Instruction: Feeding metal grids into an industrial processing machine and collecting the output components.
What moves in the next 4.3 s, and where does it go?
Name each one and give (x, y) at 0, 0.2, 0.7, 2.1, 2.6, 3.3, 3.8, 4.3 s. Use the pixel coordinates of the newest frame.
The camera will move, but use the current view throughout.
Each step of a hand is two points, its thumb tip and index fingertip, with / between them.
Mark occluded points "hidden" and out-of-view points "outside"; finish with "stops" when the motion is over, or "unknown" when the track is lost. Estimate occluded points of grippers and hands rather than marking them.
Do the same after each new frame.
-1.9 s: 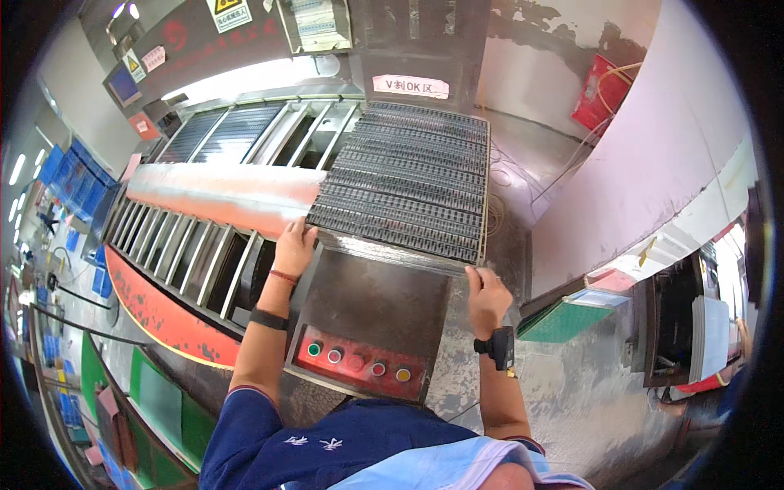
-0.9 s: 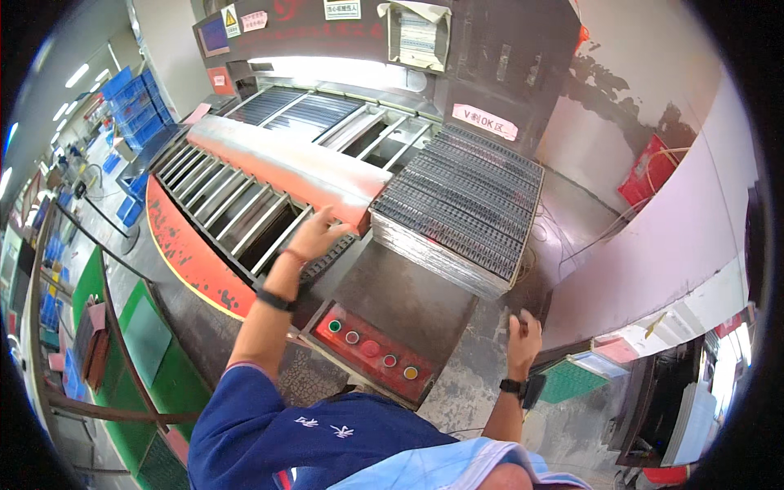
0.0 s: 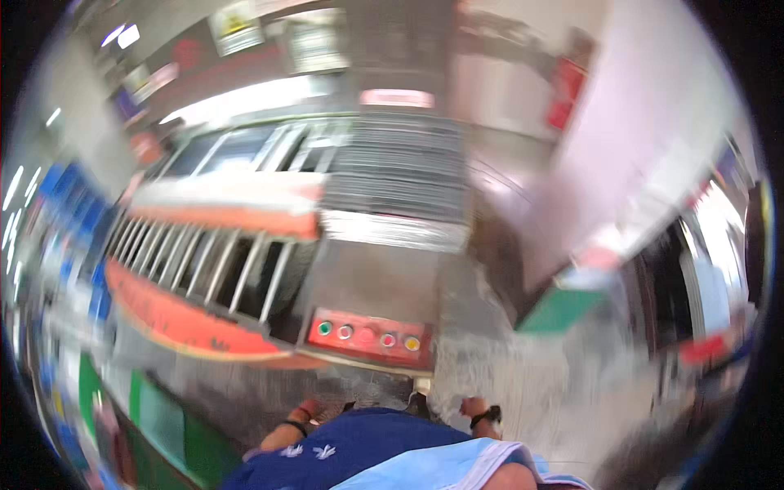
left hand: (324, 414)/(325, 408) (324, 405)/(325, 403) (326, 416)/(326, 413) (314, 465)/(309, 451) (276, 469)/(276, 468) (266, 470)/(273, 472) outside outside
right hand: (458, 403)/(459, 405) (450, 444)/(453, 445) (434, 464)/(443, 464) (406, 440)/(408, 441) (331, 418)/(333, 419) (228, 425)/(231, 425) (212, 449)/(214, 446) outside

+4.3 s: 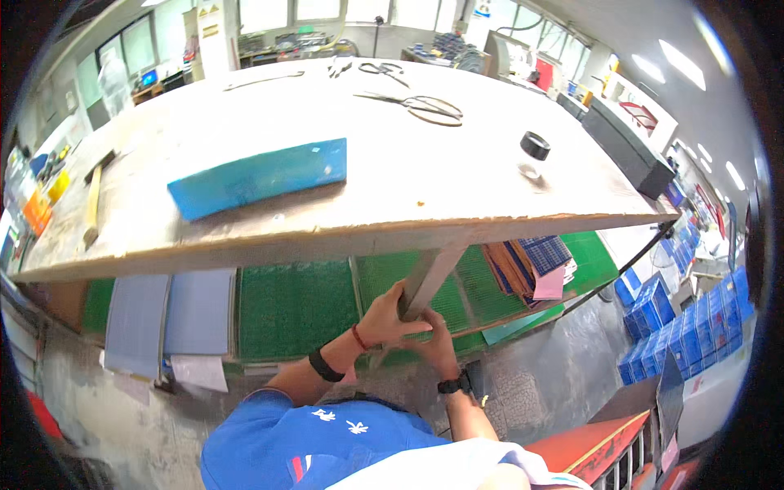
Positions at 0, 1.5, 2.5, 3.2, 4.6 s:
left hand: (427, 327)/(413, 282) (428, 315)/(433, 292) (417, 314)/(416, 308) (405, 308)/(401, 264) (522, 294)/(523, 274)
right hand: (404, 339)/(423, 310) (390, 321)/(390, 317) (458, 457)/(457, 458) (464, 413)/(463, 417) (495, 402)/(492, 405)

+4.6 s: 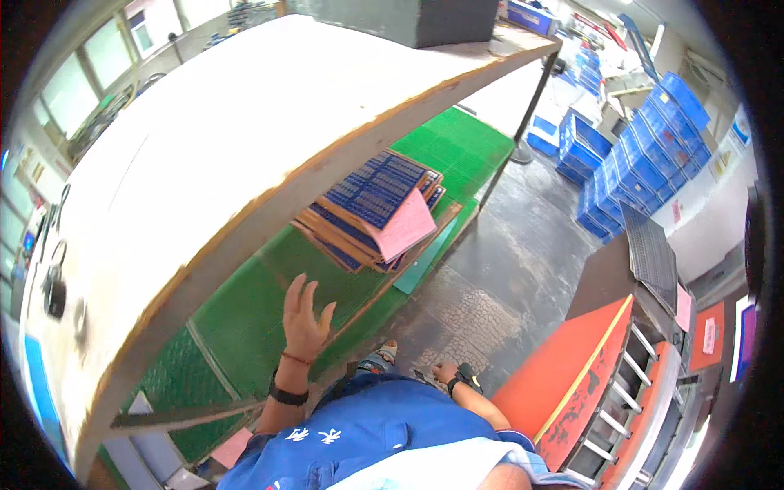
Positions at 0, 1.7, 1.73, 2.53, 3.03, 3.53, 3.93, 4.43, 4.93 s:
left hand: (330, 304)/(312, 283) (415, 185)/(413, 175) (414, 185)/(413, 176) (508, 124)/(499, 107) (536, 78)/(526, 64) (544, 75)/(534, 70) (535, 79)/(532, 77) (545, 79)/(540, 76) (541, 68)/(544, 75)
right hand: (432, 368)/(434, 370) (511, 332)/(512, 337) (509, 331)/(511, 335) (532, 235)/(532, 241) (544, 209)/(543, 216) (555, 214)/(555, 220) (559, 204)/(559, 206) (529, 140)/(530, 143) (522, 125)/(522, 128)

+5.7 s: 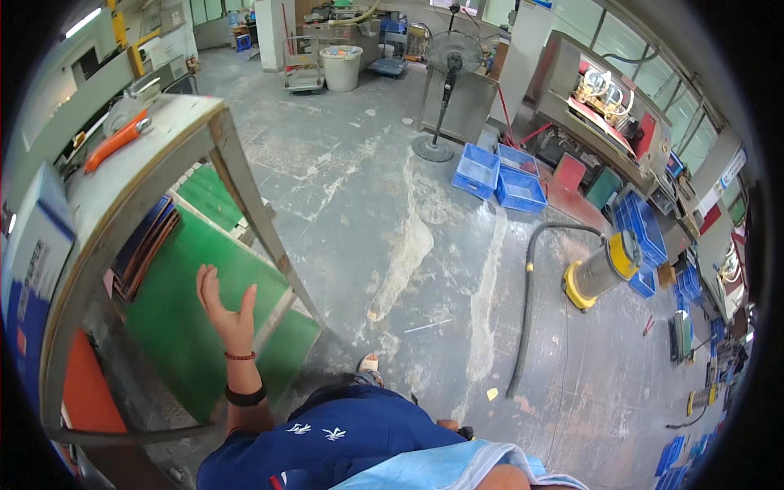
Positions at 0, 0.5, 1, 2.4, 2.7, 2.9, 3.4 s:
left hand: (245, 289)/(213, 270) (267, 217)/(240, 204) (252, 217)/(234, 214) (294, 202)/(296, 209) (296, 221)/(294, 224) (285, 194)/(284, 200) (269, 181)/(272, 187)
right hand: (436, 421)/(437, 422) (451, 357)/(449, 358) (466, 262)/(465, 264) (380, 177)/(382, 178) (361, 154)/(363, 155) (343, 136)/(343, 138) (310, 133)/(311, 135)

